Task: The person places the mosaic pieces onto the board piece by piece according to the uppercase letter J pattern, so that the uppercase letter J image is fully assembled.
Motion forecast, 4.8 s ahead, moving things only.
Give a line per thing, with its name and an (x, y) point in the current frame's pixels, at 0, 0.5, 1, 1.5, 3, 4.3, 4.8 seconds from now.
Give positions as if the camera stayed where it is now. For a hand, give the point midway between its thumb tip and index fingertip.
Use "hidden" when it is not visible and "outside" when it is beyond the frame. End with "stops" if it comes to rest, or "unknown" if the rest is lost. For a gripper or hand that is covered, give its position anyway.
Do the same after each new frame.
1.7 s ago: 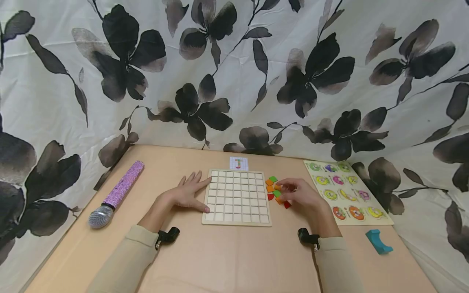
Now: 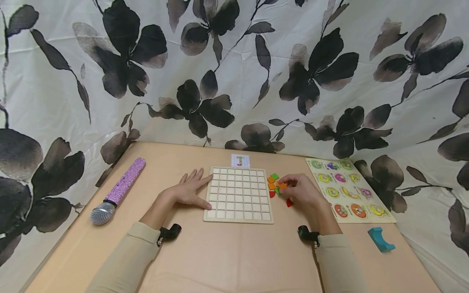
orange square mosaic tile: (283, 186) (269, 176) (254, 171) (241, 172) (230, 177) stops
right hand: (278, 188) (267, 176) (251, 171) (238, 173) (228, 177) (240, 166) (253, 164)

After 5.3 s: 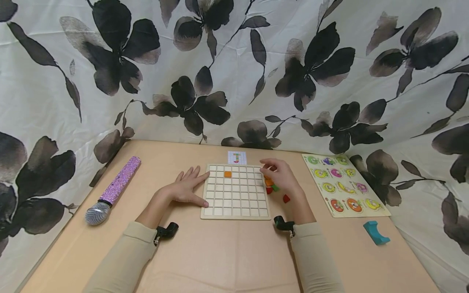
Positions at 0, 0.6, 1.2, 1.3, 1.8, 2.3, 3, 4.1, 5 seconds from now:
green square mosaic tile: (276, 188) (276, 188) (276, 188) (276, 188) (276, 188) (277, 188) (274, 187) (255, 167) (235, 166)
right hand: (259, 166) (268, 177) (274, 188) (274, 188) (275, 190) (276, 190) (274, 187) (255, 167) (236, 165)

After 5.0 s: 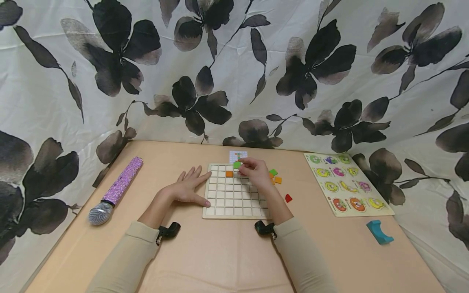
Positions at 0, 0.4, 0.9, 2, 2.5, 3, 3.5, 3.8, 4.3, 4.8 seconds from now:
right hand: (237, 164) (238, 167) (238, 170) (237, 174) (239, 167) (244, 162) (258, 157) (264, 158) (271, 162) (275, 171)

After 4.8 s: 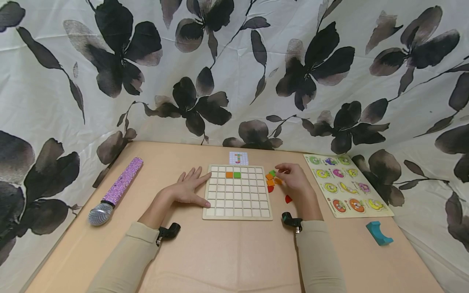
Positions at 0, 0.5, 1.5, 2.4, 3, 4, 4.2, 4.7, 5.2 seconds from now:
orange square mosaic tile: (278, 181) (277, 180) (277, 180) (272, 174) (266, 166) (248, 167) (247, 168) (245, 173) (245, 174)
right hand: (275, 171) (275, 179) (275, 180) (275, 170) (267, 166) (248, 167) (247, 168) (246, 172) (245, 174)

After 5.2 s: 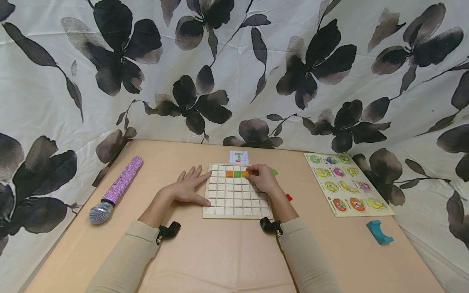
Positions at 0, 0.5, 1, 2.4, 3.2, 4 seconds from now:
right hand: (245, 173) (244, 174) (245, 173) (259, 164) (266, 169) (268, 174)

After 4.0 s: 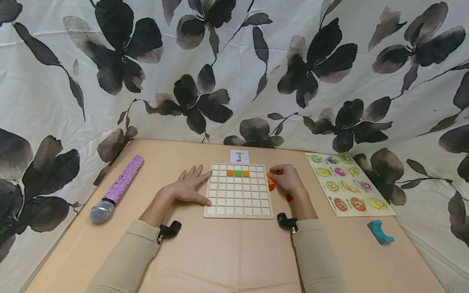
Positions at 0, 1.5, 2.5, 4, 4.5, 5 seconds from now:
orange square mosaic tile: (270, 175) (271, 175) (266, 168) (243, 172) (239, 177) (239, 179)
right hand: (268, 173) (269, 175) (264, 167) (242, 172) (239, 177) (238, 179)

